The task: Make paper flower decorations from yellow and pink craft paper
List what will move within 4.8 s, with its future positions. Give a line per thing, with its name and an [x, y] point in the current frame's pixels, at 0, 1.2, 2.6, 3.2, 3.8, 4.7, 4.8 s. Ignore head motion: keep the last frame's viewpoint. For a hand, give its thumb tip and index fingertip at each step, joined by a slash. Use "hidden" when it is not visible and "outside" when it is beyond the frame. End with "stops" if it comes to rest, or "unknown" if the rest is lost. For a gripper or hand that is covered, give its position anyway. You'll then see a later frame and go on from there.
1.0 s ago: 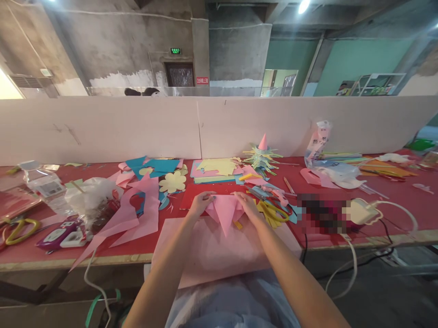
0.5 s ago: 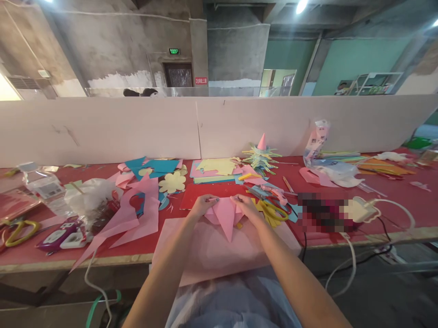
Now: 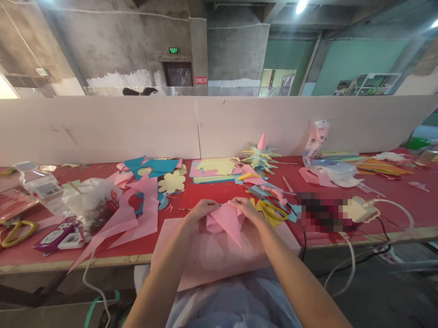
pink folded paper cone flower: [227, 220] [218, 188] [223, 185] stops
left hand: [220, 205]/[220, 209] [218, 197]/[216, 193] [216, 194]/[217, 197] [213, 193]/[212, 198] [217, 197]/[214, 199] stops
right hand: [231, 200]/[234, 207] [227, 204]/[226, 208] [234, 196]/[233, 200] [231, 197]/[231, 200] [233, 196]/[231, 199] [231, 196]/[231, 202] [231, 196]/[230, 202]

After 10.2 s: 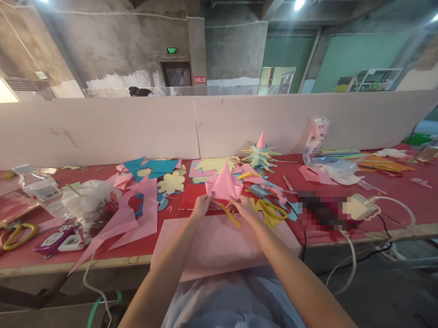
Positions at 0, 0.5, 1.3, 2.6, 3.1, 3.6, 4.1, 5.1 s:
pink folded paper cone flower: [224, 184] [222, 183] [222, 189] [223, 191] [217, 187] [215, 184] [209, 181] [212, 182]
left hand: [216, 192]/[215, 200] [214, 192]/[215, 197] [216, 195]/[216, 195] [215, 196]/[216, 196] [212, 193]/[213, 193] [209, 191]/[210, 190] [203, 188]/[203, 188] [206, 189]/[207, 190]
right hand: [229, 196]/[230, 205] [231, 195]/[232, 202] [234, 193]/[234, 199] [245, 187]/[242, 193] [225, 207]/[232, 207] [246, 190]/[245, 196] [248, 189]/[246, 192] [276, 185]/[277, 183]

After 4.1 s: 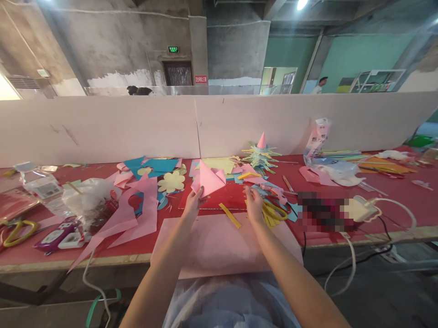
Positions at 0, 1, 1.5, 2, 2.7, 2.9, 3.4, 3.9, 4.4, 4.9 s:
pink folded paper cone flower: [209, 180] [212, 182] [213, 183] [212, 183] [215, 184] [217, 183] [220, 185] [225, 187] stops
pink hot glue gun: [276, 193] [275, 190] [277, 183] [279, 185] [284, 187] stops
left hand: [203, 187]/[203, 187] [206, 189]/[207, 189] [207, 190]/[207, 189] [207, 190]/[207, 189] [212, 192]/[211, 192] [213, 192]/[212, 195] [214, 192]/[214, 197] [205, 191]/[206, 190] [200, 198]/[200, 194] [207, 194]/[208, 186]
right hand: [248, 189]/[246, 192] [276, 185]/[277, 183] [281, 188]/[283, 185] unknown

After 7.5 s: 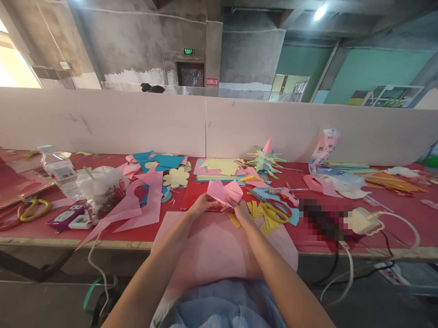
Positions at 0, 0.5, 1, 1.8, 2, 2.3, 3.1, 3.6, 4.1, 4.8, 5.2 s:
pink folded paper cone flower: [224, 193] [221, 193] [220, 186] [222, 185] [222, 185] [221, 186] [221, 189] [222, 186] [221, 187] [224, 183] [225, 182]
left hand: [220, 203]/[221, 198] [220, 203]/[219, 201] [216, 194]/[216, 199] [221, 199]/[218, 206] [219, 197]/[218, 206] [219, 197]/[218, 206] [222, 205]/[222, 206] [221, 201]/[220, 203] [221, 200]/[220, 205] [215, 191]/[216, 200] [212, 189]/[214, 198]
right hand: [230, 198]/[229, 200] [223, 201]/[221, 206] [225, 198]/[222, 204] [223, 199]/[222, 203] [225, 198]/[223, 205] [227, 195]/[227, 201] [228, 196]/[228, 209] [225, 198]/[229, 212] [223, 199]/[225, 210] [232, 193]/[228, 203] [235, 191]/[227, 203]

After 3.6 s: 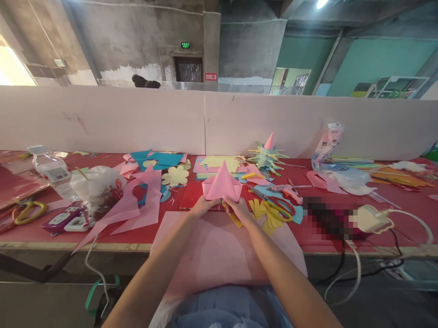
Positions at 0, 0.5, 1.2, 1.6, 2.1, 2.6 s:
left hand: [222, 199]/[221, 202] [222, 199]/[221, 204] [215, 189]/[216, 199] [212, 187]/[214, 196] [212, 188]/[213, 194] [225, 204]/[222, 189]
right hand: [225, 196]/[230, 211] [224, 197]/[226, 209] [233, 191]/[229, 201] [236, 189]/[228, 201] [235, 192]/[227, 195] [226, 198]/[226, 199]

